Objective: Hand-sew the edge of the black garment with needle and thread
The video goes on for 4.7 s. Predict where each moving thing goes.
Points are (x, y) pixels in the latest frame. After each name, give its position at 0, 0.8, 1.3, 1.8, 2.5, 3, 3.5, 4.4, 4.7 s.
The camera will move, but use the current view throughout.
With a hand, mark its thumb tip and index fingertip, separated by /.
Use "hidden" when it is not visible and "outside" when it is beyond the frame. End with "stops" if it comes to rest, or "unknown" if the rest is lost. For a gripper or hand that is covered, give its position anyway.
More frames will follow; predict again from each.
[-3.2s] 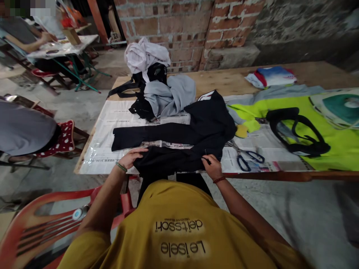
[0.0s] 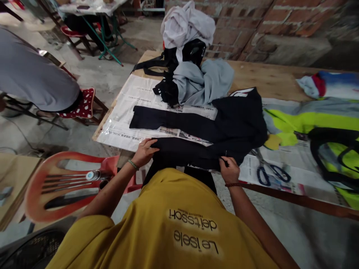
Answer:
left hand: (153, 151)/(158, 150) (156, 145)/(154, 148) (155, 146)/(155, 146) (155, 147)/(154, 147) (191, 152)/(196, 148) (193, 148)/(189, 148) (187, 147)/(187, 145) (165, 143)/(167, 140) (163, 143)/(166, 139)

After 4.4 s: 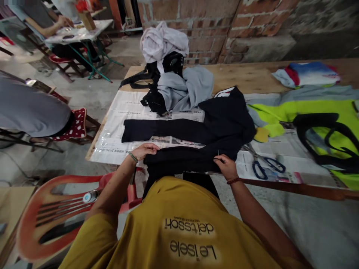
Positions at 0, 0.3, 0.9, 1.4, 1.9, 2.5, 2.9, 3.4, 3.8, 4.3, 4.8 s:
black garment: (203, 134) (203, 133) (203, 134) (204, 133) (205, 134) (204, 134) (204, 134) (197, 133) (195, 130) (195, 130) (196, 102)
sewing needle with thread: (218, 153) (218, 153) (219, 153) (219, 153) (220, 153) (220, 152) (218, 154) (220, 133) (204, 121) hidden hidden
left hand: (156, 153)/(158, 149) (154, 153)/(157, 149) (152, 147)/(155, 144) (158, 178)/(161, 172) (154, 172)/(157, 171) (151, 150)/(149, 152) (155, 162)/(158, 152) (136, 145)/(141, 145) (139, 128)/(143, 121) (137, 112)/(138, 113) (130, 57)/(132, 61)
right hand: (214, 159)/(213, 159) (214, 159)/(213, 159) (215, 159)/(213, 159) (215, 159)/(213, 159) (216, 159)/(214, 159) (216, 159)/(215, 159) (215, 162)/(213, 161) (214, 139)/(211, 138) (201, 129)/(199, 126) (210, 112)/(210, 113) (250, 89)/(246, 91)

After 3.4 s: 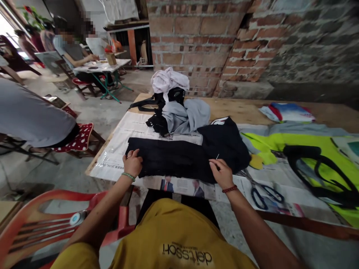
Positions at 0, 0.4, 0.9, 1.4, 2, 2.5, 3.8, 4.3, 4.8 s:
black garment: (196, 155) (194, 153) (194, 152) (196, 129) (191, 158) (190, 158) (196, 161) stops
sewing needle with thread: (217, 157) (203, 144) hidden hidden (224, 136) (195, 157) (228, 169) stops
left hand: (139, 162)/(143, 162) (143, 146)/(147, 139) (143, 132)/(143, 132) (148, 95)/(149, 96) (151, 167)/(149, 167) (137, 170)/(138, 167) (163, 167)/(161, 164) (170, 165)/(166, 166) (162, 176)/(155, 177)
right hand: (212, 162)/(209, 161) (200, 152)/(198, 149) (208, 137)/(207, 138) (239, 122)/(236, 123) (217, 146)/(215, 142) (196, 163)/(193, 163) (226, 177)/(224, 175) stops

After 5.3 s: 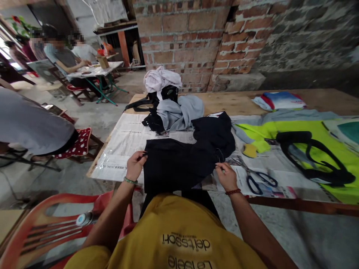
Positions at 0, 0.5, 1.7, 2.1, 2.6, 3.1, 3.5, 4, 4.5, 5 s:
sewing needle with thread: (219, 159) (218, 159) (218, 161) (203, 158) (205, 161) (212, 162) (202, 175) (199, 172) stops
left hand: (147, 157)/(146, 157) (148, 166)/(145, 159) (191, 166)/(192, 166) (190, 168)/(192, 167) (195, 171)/(195, 171) (194, 172)/(195, 171) (193, 171)/(194, 170) (194, 172)/(196, 170) (195, 172)/(198, 172) (195, 174)/(199, 174)
right hand: (217, 166)/(214, 166) (215, 165)/(212, 164) (214, 169)/(213, 165) (200, 168)/(198, 164) (201, 170)/(200, 169) (216, 166)/(210, 163) (206, 178)/(201, 177) (203, 178)/(198, 176) (202, 178)/(198, 177) (201, 176)/(196, 176)

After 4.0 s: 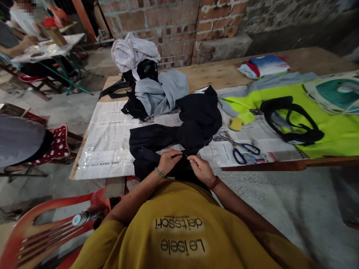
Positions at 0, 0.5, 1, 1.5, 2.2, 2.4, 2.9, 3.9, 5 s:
sewing needle with thread: (186, 155) (186, 157) (186, 156) (184, 158) (180, 155) (181, 153) (178, 153) (179, 151) (216, 121)
right hand: (191, 160)/(186, 159) (190, 160)/(186, 160) (189, 159)/(185, 159) (186, 160)/(183, 160) (181, 156)/(180, 159) (185, 155)/(182, 153) (179, 152)/(178, 153) (180, 145)/(181, 146) (221, 118)/(219, 117)

